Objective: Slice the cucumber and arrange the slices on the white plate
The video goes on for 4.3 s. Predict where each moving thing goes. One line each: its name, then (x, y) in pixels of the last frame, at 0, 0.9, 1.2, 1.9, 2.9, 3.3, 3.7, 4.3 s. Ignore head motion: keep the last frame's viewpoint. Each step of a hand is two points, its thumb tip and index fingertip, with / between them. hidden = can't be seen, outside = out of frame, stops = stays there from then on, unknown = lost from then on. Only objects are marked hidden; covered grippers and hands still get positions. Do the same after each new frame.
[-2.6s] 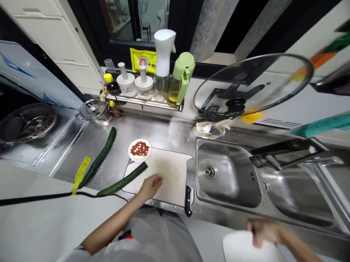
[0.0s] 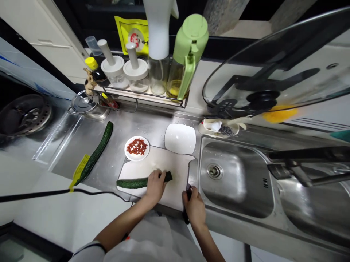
black-handled cleaver: (192, 179) (177, 177) (176, 176) (177, 182) (178, 181) (177, 176) (175, 175) (172, 171)
left hand: (164, 181)/(165, 172) (171, 181)/(174, 175) (168, 177)/(171, 171) (168, 178)/(173, 173) stops
right hand: (187, 192)/(191, 188) (183, 196)/(179, 191) (183, 196)/(178, 188) (190, 212)/(179, 196) (190, 207)/(179, 198) (187, 202)/(178, 196) (184, 197)/(177, 193) (180, 191)/(174, 186)

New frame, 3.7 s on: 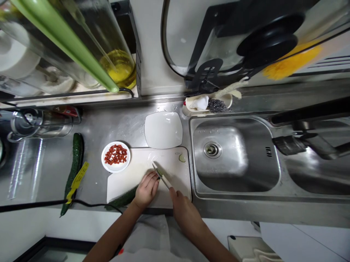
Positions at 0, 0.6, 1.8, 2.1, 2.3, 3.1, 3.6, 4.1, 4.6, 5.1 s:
black-handled cleaver: (163, 178) (160, 173) (168, 185) (167, 184) (166, 181) (161, 175) (164, 173) (166, 184) (167, 184) (165, 181)
right hand: (178, 200)/(170, 194) (173, 192)/(167, 185) (187, 212)/(175, 202) (186, 209)/(174, 200) (183, 206)/(173, 198) (175, 195)/(168, 186) (178, 194)/(171, 185) (183, 207)/(174, 198) (186, 210)/(174, 198) (183, 204)/(173, 194)

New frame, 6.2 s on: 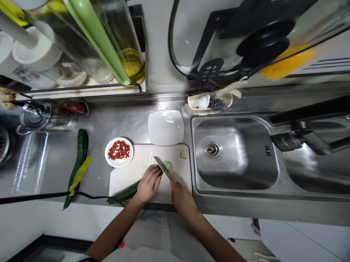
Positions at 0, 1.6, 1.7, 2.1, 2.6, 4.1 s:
black-handled cleaver: (164, 170) (167, 177) (167, 176) (164, 172) (161, 170) (170, 175)
right hand: (177, 190)/(171, 181) (183, 199)/(174, 191) (183, 198)/(174, 190) (179, 193)/(172, 189) (176, 189)/(169, 180) (182, 198)/(176, 188)

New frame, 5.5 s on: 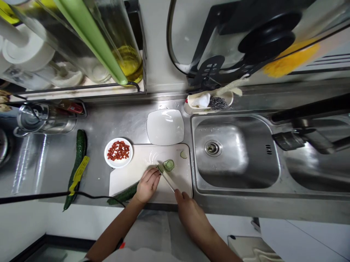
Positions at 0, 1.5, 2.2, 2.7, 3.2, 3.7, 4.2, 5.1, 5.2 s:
black-handled cleaver: (168, 180) (165, 169) (170, 182) (168, 179) (165, 174) (163, 171) (160, 175) (174, 176) (175, 176)
left hand: (159, 177)/(162, 172) (159, 178)/(162, 172) (159, 178)/(162, 172) (159, 178)/(162, 173) (158, 178)/(162, 172) (158, 178)/(163, 172) (155, 182)/(159, 177) (164, 183)/(167, 177) (167, 182)/(170, 175)
right hand: (186, 202)/(176, 195) (179, 191)/(173, 184) (188, 208)/(178, 201) (185, 202)/(175, 194) (181, 197)/(173, 189) (177, 191)/(170, 184) (173, 195)/(167, 190) (186, 195)/(178, 181) (186, 196)/(178, 181)

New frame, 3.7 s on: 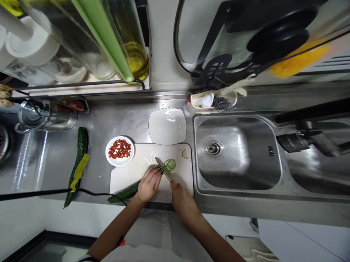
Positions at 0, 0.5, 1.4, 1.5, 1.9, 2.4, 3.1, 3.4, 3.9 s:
black-handled cleaver: (164, 170) (161, 174) (175, 175) (176, 176) (175, 185) (166, 179) (165, 183) stops
left hand: (160, 177)/(164, 172) (156, 181)/(160, 176) (166, 182)/(169, 176) (169, 182)/(172, 175) (166, 175)/(169, 167) (156, 181)/(159, 176) stops
right hand: (178, 191)/(171, 183) (174, 195)/(168, 189) (187, 195)/(179, 180) (187, 195)/(179, 181) (187, 204)/(177, 189) (178, 202)/(172, 191) (181, 210)/(172, 195) (183, 210)/(172, 195) (181, 207)/(171, 197)

